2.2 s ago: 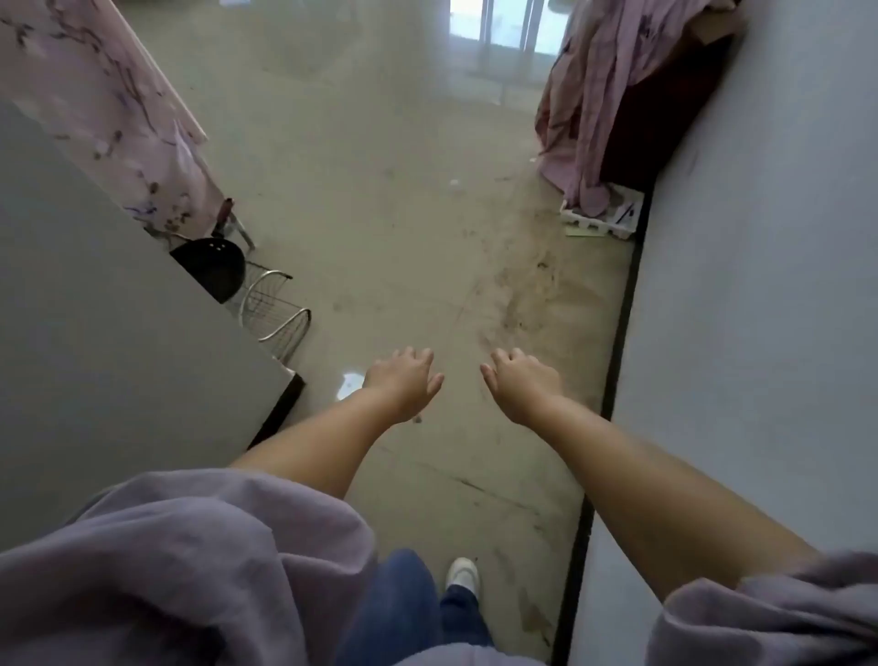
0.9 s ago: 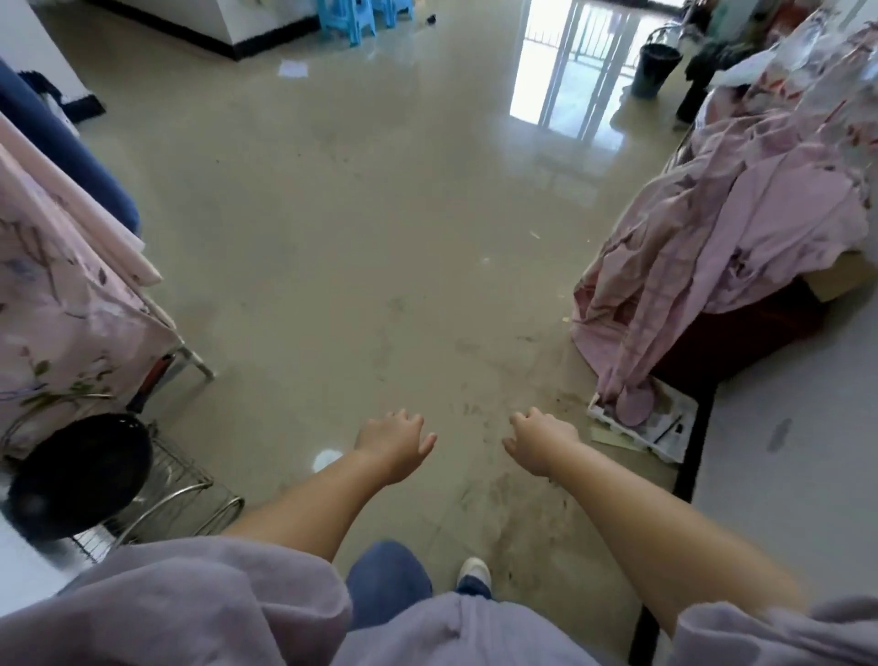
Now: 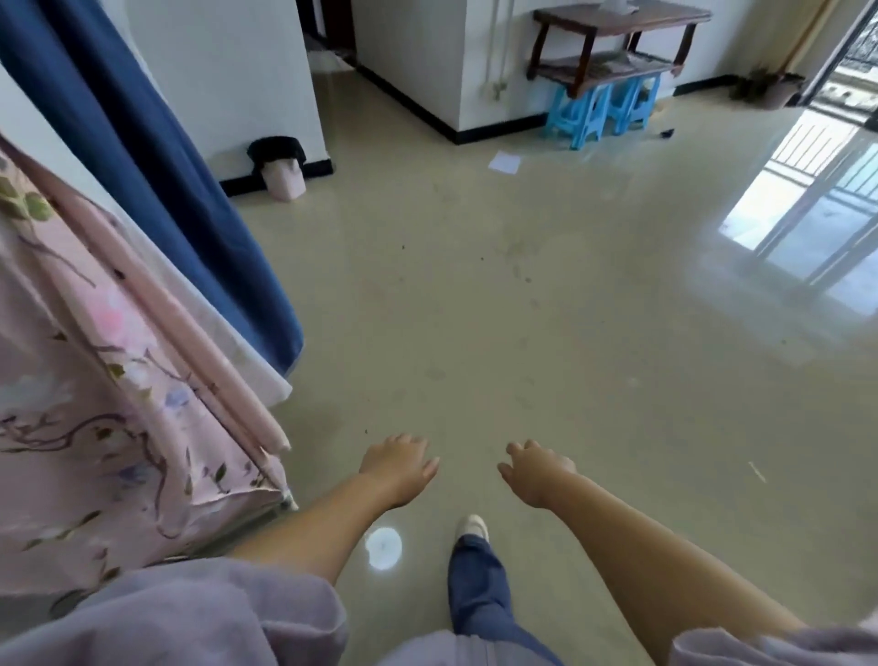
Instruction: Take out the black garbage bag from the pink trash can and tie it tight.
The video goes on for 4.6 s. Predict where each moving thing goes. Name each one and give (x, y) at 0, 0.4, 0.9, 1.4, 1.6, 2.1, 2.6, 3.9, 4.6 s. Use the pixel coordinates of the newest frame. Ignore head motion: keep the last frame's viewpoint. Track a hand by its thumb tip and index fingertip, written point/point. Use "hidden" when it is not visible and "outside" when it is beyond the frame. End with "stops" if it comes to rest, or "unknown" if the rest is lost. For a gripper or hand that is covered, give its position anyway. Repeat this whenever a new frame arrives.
left hand: (434, 456)/(419, 451) (408, 295)/(397, 305) (353, 198)/(345, 209) (341, 145)/(335, 156) (340, 123)/(333, 134) (289, 101)/(283, 110) (272, 91)/(267, 102) (266, 161)/(272, 166) (267, 168)/(268, 170)
right hand: (502, 461)/(511, 446) (452, 292)/(458, 291) (391, 201)/(398, 205) (377, 143)/(382, 149) (371, 123)/(377, 130) (322, 105)/(326, 113) (306, 89)/(310, 96) (296, 157)/(296, 160) (298, 155)/(300, 161)

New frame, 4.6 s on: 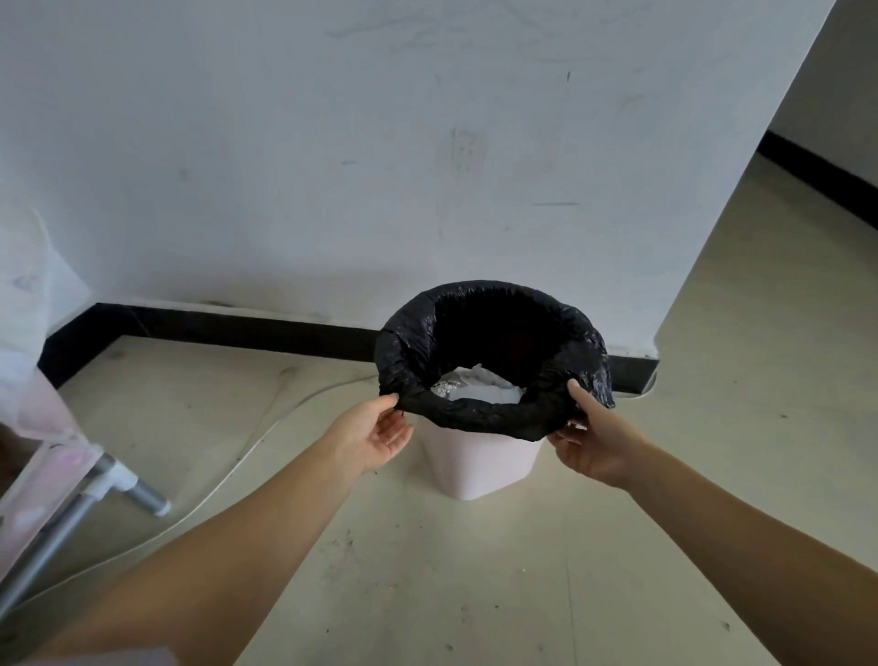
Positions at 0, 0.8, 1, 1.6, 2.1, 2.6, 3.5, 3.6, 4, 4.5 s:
black garbage bag: (491, 354) (486, 354) (497, 351) (479, 325) (482, 350) (481, 339) (499, 391) (490, 390) (485, 382) (485, 379)
left hand: (403, 398)/(403, 409) (402, 376)/(407, 386) (392, 370)/(397, 372) (470, 348)/(475, 349) (405, 310)/(411, 307) (475, 400)/(479, 376) (473, 365)/(500, 374) (481, 356)/(505, 359) (468, 344)/(484, 328) (411, 346)/(402, 323)
right hand: (558, 382)/(552, 409) (553, 400)/(554, 409) (624, 381)/(622, 375) (464, 389)/(460, 360) (525, 371)/(495, 372) (457, 348)/(447, 362) (492, 393)/(477, 366) (501, 373)/(488, 380) (498, 359)/(478, 340) (518, 343)/(495, 336)

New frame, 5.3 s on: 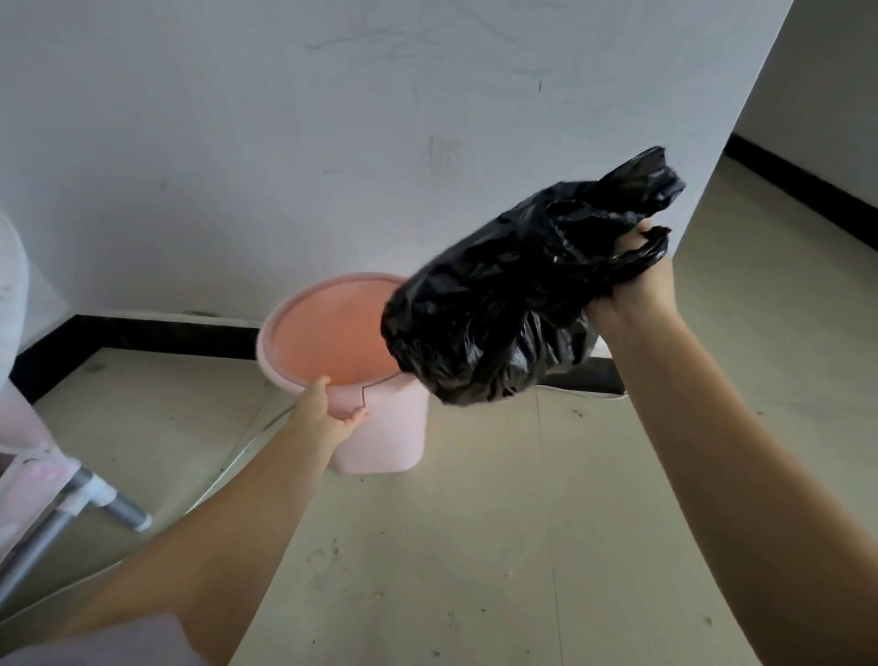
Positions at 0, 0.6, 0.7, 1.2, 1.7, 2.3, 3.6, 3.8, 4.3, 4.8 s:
black garbage bag: (508, 299) (483, 499) (486, 495) (473, 454) (482, 441) (465, 438) (469, 466) (478, 478) (477, 476) (461, 472)
pink trash can: (350, 373) (333, 358) stops
left hand: (338, 374)/(333, 388) (431, 382)/(425, 392) (481, 388)/(469, 377) (378, 330)/(400, 319) (372, 302)/(389, 291) (412, 303)/(423, 285) (484, 326)/(513, 304) (473, 330)/(482, 330) (498, 397)/(509, 363) (454, 336)/(482, 382)
right hand: (585, 222)/(584, 211) (492, 424)/(479, 412) (488, 410)/(475, 400) (518, 399)/(524, 395) (570, 379)/(554, 402) (552, 288)/(529, 294) (479, 321)/(506, 342) (475, 325)/(494, 363) (491, 300)/(466, 332) (492, 352)/(480, 341)

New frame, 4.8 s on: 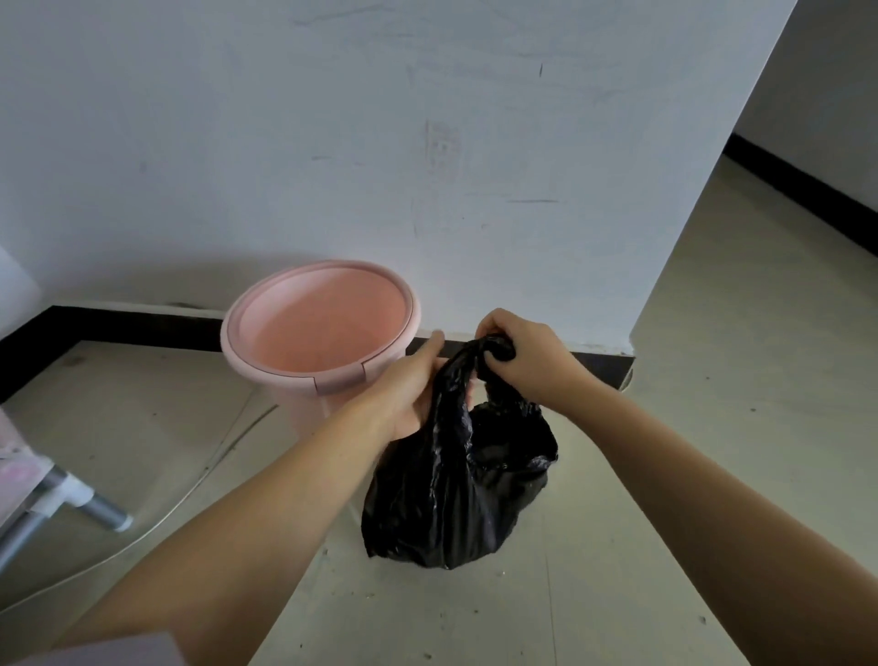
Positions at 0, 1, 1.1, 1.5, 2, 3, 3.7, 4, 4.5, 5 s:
black garbage bag: (456, 474) (468, 520) (467, 518) (467, 505) (442, 488) (459, 511) (490, 485) (522, 350) hidden hidden
left hand: (450, 331)/(478, 379) (331, 483)/(320, 497) (334, 475)/(319, 498) (464, 392)/(463, 400) (470, 376)/(489, 364) (467, 389)/(459, 393) (490, 408)/(468, 430) (538, 249)/(508, 276) unknown
right hand: (489, 349)/(477, 337) (606, 442)/(599, 470) (596, 428)/(590, 451) (505, 325)/(507, 348) (485, 348)/(503, 355) (475, 381)/(463, 373) (494, 416)/(513, 428) (553, 269)/(562, 292) unknown

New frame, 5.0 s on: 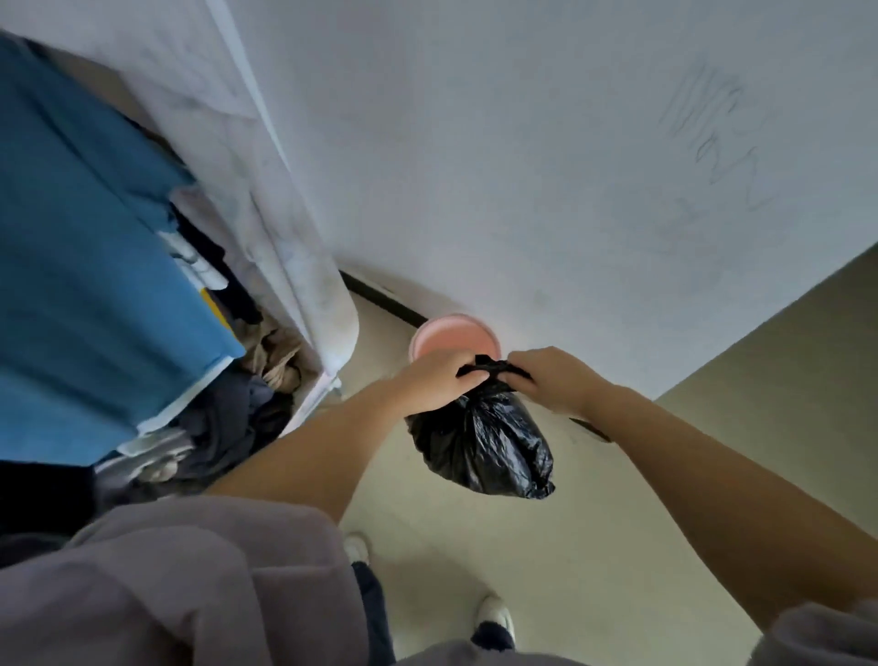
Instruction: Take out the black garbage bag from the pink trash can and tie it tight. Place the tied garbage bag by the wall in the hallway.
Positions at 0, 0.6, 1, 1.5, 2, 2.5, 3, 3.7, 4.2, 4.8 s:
black garbage bag: (483, 439) (344, 598) outside outside outside hidden hidden hidden hidden hidden
left hand: (484, 369)/(478, 383) outside outside unknown
right hand: (501, 370)/(508, 381) outside/(266, 656) outside unknown

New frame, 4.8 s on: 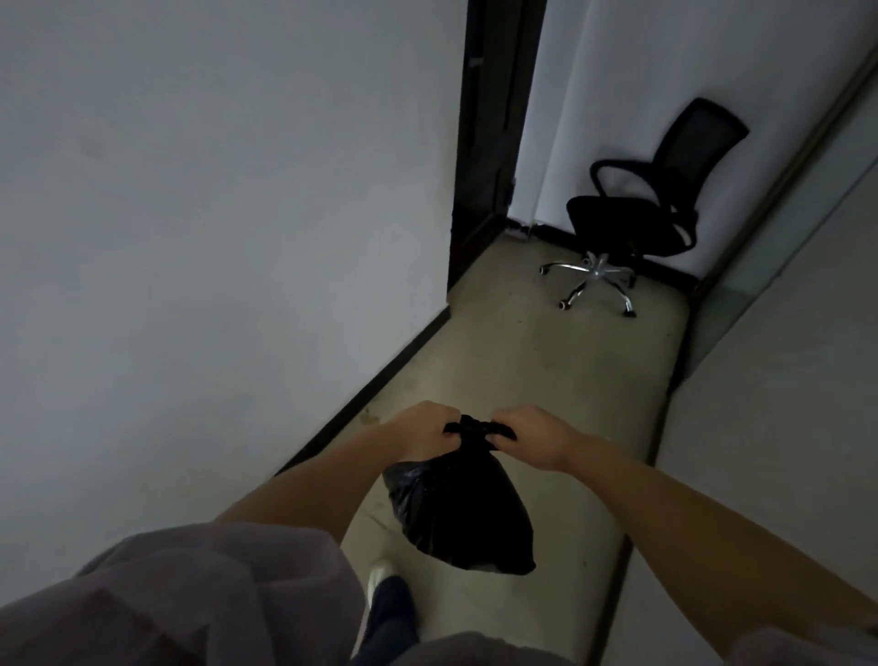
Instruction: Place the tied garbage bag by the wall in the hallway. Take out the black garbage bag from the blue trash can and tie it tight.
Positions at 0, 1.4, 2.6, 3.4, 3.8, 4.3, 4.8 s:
black garbage bag: (462, 508) (467, 357) (442, 383) (442, 383) hidden hidden hidden
left hand: (456, 436)/(446, 438) (426, 271)/(426, 275) (402, 265)/(398, 266) (409, 375)/(404, 391) (450, 567)/(444, 587) outside outside
right hand: (490, 435)/(499, 440) (448, 294)/(457, 301) (416, 272)/(425, 273) (395, 338)/(395, 343) (410, 522)/(406, 518) outside outside

